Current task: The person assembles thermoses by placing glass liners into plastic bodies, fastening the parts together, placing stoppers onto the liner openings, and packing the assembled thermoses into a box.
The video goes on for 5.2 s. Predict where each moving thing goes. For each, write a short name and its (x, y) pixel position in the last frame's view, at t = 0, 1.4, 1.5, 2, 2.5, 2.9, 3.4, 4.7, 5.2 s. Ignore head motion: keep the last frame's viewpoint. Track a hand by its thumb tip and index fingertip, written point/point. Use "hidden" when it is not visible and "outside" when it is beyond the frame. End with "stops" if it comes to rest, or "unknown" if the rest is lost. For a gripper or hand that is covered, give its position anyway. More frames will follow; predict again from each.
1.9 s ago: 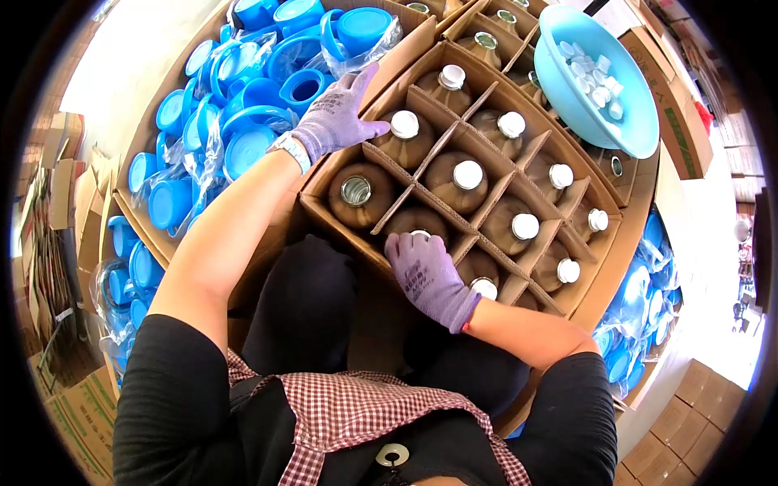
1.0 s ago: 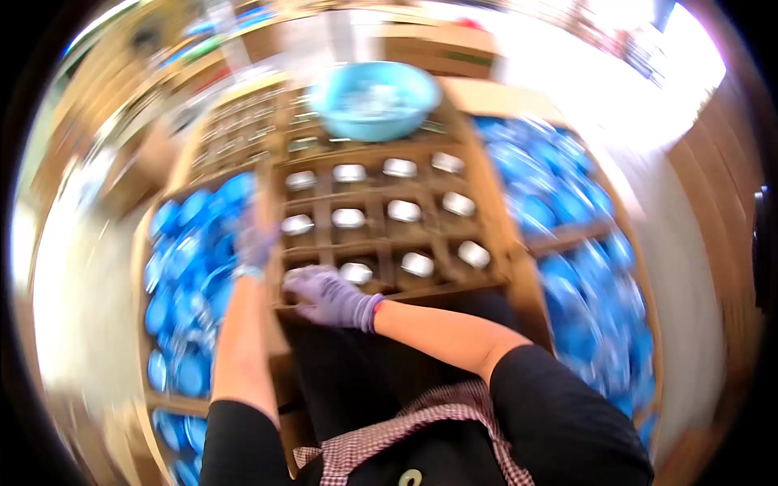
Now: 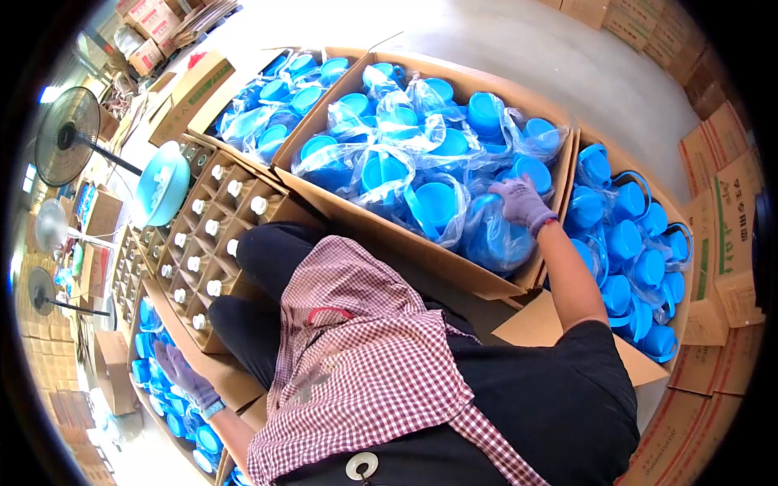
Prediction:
blue thermos body in clear plastic bag: (496, 239) (217, 320) (212, 310) (209, 298) (203, 300) (203, 300) (203, 300) (209, 300) (225, 300)
blue thermos cup lid: (508, 228) (161, 287) (159, 272) (175, 252) (154, 240) (146, 330) (176, 368) (172, 374) (172, 374)
blue thermos shoulder section: hidden (180, 297) (180, 285) (193, 271) (185, 269) (185, 269) (185, 269) (169, 270) (179, 269)
left hand: (169, 352)/(156, 344) (252, 402)/(252, 378) (194, 369)/(190, 354) (154, 280)/(166, 262) (150, 274)/(136, 275) (136, 329)/(126, 330) (157, 351)/(139, 341) (156, 321)/(168, 294) (166, 329)/(174, 300)
right hand: (505, 209)/(493, 192) (252, 357)/(234, 347) (252, 355)/(233, 349) (156, 248)/(145, 233) (151, 237)/(150, 220) (148, 256)/(142, 238) (228, 195)/(223, 179) (193, 249)/(185, 235) (215, 247)/(211, 235)

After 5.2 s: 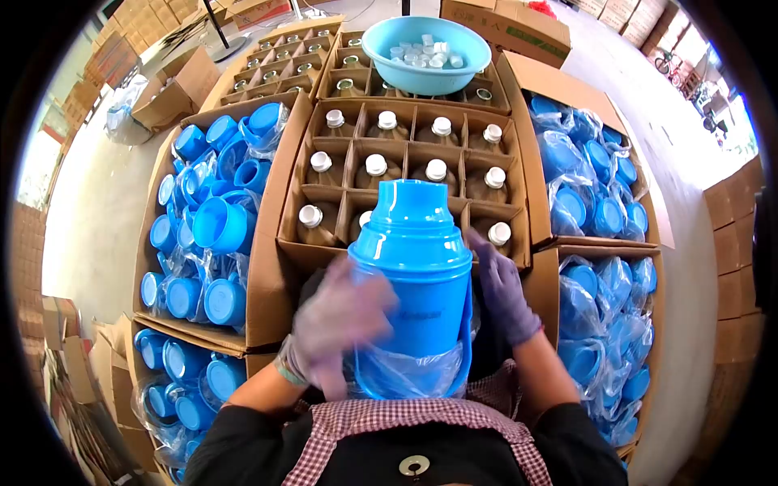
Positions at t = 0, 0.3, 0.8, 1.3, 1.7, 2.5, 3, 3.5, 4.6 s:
blue thermos shoulder section: (411, 228) (410, 226) (409, 224) (410, 230) (407, 223) (285, 196) (324, 177) (278, 215) (412, 218)
silver glass liner with white stopper: (496, 237) (496, 237) (496, 237) (496, 237) (496, 237) (489, 240) (554, 152) (426, 120) (412, 169)
left hand: (335, 333)/(369, 271) (328, 310)/(361, 255) (355, 252)/(369, 206) (388, 259)/(344, 174) (378, 207)/(423, 178) (231, 192)/(285, 165) (256, 143)/(347, 124) (213, 161)/(273, 128) (393, 181)/(431, 189)
right hand: (470, 270)/(472, 237) (467, 269)/(467, 232) (464, 291)/(456, 215) (462, 228)/(438, 210) (435, 274)/(457, 207) (488, 244)/(501, 217) (592, 98)/(609, 54) outside (416, 165)/(413, 148)

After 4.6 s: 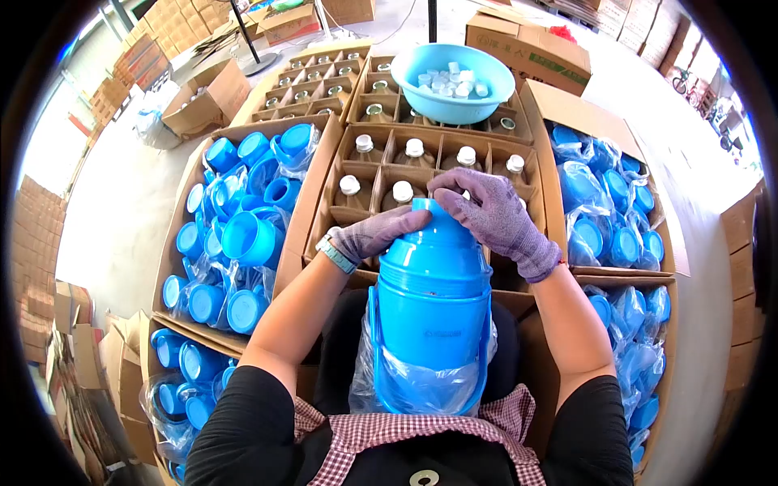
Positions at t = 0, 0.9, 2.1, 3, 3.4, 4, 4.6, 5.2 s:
blue thermos body in clear plastic bag: (432, 343) (431, 350) (422, 353) outside outside outside outside outside
blue thermos shoulder section: (435, 247) (434, 258) (436, 245) outside outside outside outside outside
silver glass liner with white stopper: (438, 202) (434, 209) (443, 208) hidden hidden hidden hidden outside
left hand: (420, 212)/(454, 220) (408, 237)/(448, 221) (403, 249)/(422, 262) outside/(376, 443) outside/(411, 453) outside/(388, 453) outside/(409, 437) outside/(381, 414)
right hand: (441, 199)/(440, 182) (424, 266)/(446, 190) (380, 332)/(376, 299) outside outside outside (502, 481)/(518, 454) outside

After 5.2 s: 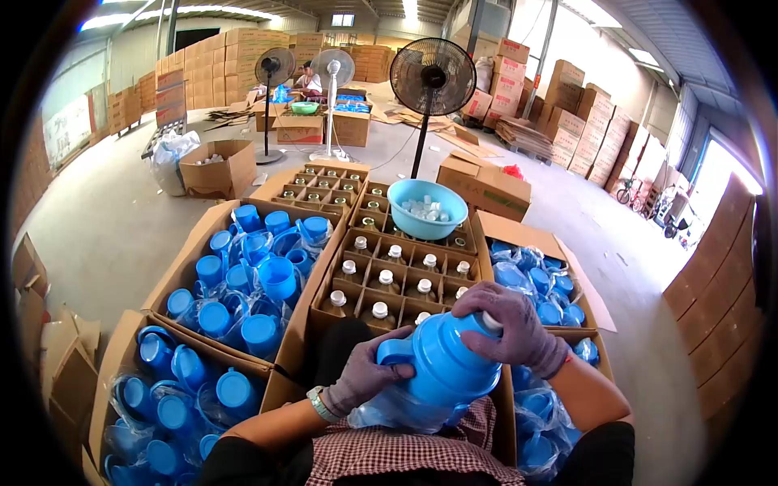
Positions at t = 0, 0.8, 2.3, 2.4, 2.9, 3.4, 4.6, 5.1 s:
blue thermos body in clear plastic bag: (419, 395) (415, 344) (383, 351) (382, 369) (461, 412) (508, 404) outside outside
blue thermos shoulder section: (459, 350) (290, 258) (314, 280) (352, 316) (485, 411) (505, 416) outside (562, 472)
silver glass liner with white stopper: (489, 321) hidden (281, 240) (332, 282) (519, 413) (529, 422) (639, 464) hidden
left hand: (414, 376)/(409, 329) (284, 322)/(317, 303) (270, 326)/(295, 305) (293, 341)/(302, 315) (394, 427)/(423, 363) (449, 367)/(463, 327) (498, 422)/(530, 418) (459, 396)/(482, 383)
right hand: (464, 341)/(460, 312) (469, 378)/(474, 362) (495, 363)/(493, 348) (457, 375)/(454, 359) (522, 416)/(542, 350) (508, 450)/(529, 390) outside/(622, 463) outside

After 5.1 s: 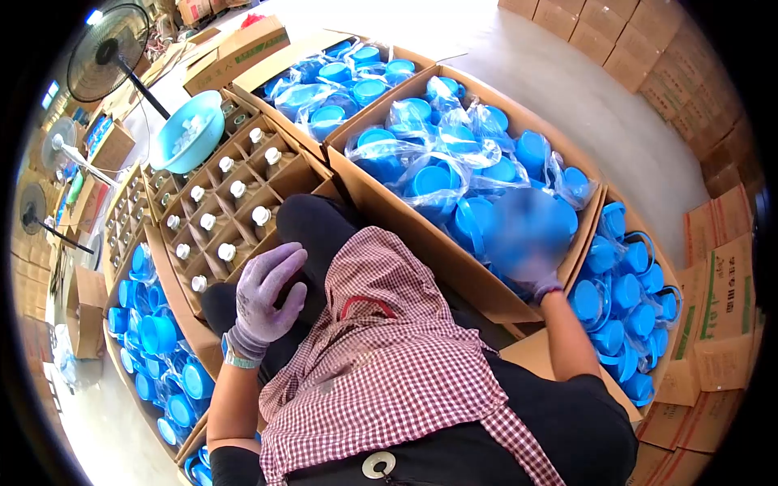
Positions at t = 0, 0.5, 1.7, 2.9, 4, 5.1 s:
blue thermos body in clear plastic bag: (472, 241) (472, 241) hidden (247, 273) (234, 270) (243, 269)
blue thermos shoulder section: hidden (473, 219) hidden (198, 222) (204, 222) (205, 222)
blue thermos cup lid: (475, 220) (498, 197) hidden hidden hidden hidden
left hand: (298, 287)/(298, 254) (257, 279)/(248, 250) unknown
right hand: (506, 267)/(529, 248) (500, 221)/(504, 170) (434, 187)/(437, 177) (286, 329)/(261, 333) (224, 184)/(222, 176) (238, 158)/(226, 162)

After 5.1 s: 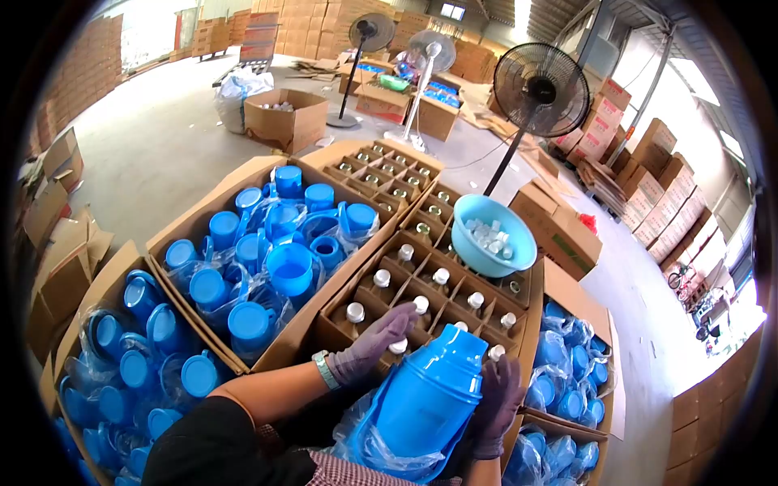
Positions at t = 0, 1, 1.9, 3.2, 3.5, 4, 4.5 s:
blue thermos shoulder section: (450, 360) (449, 357) (449, 357) (454, 347) (425, 269) (364, 292) (368, 305)
silver glass liner with white stopper: (495, 356) (495, 356) hidden hidden hidden (477, 347) (486, 286)
left hand: (403, 316)/(419, 306) (385, 336)/(396, 298) (385, 271)/(411, 272) (448, 315)/(466, 330) (401, 258)/(420, 259) (342, 253)/(387, 265) (366, 236)/(412, 256)
right hand: (523, 388)/(510, 359) (526, 382)/(500, 358) (528, 373)/(519, 348) (486, 367)/(493, 329) (471, 324)/(469, 310) (498, 324)/(524, 295) (556, 187)/(551, 180)

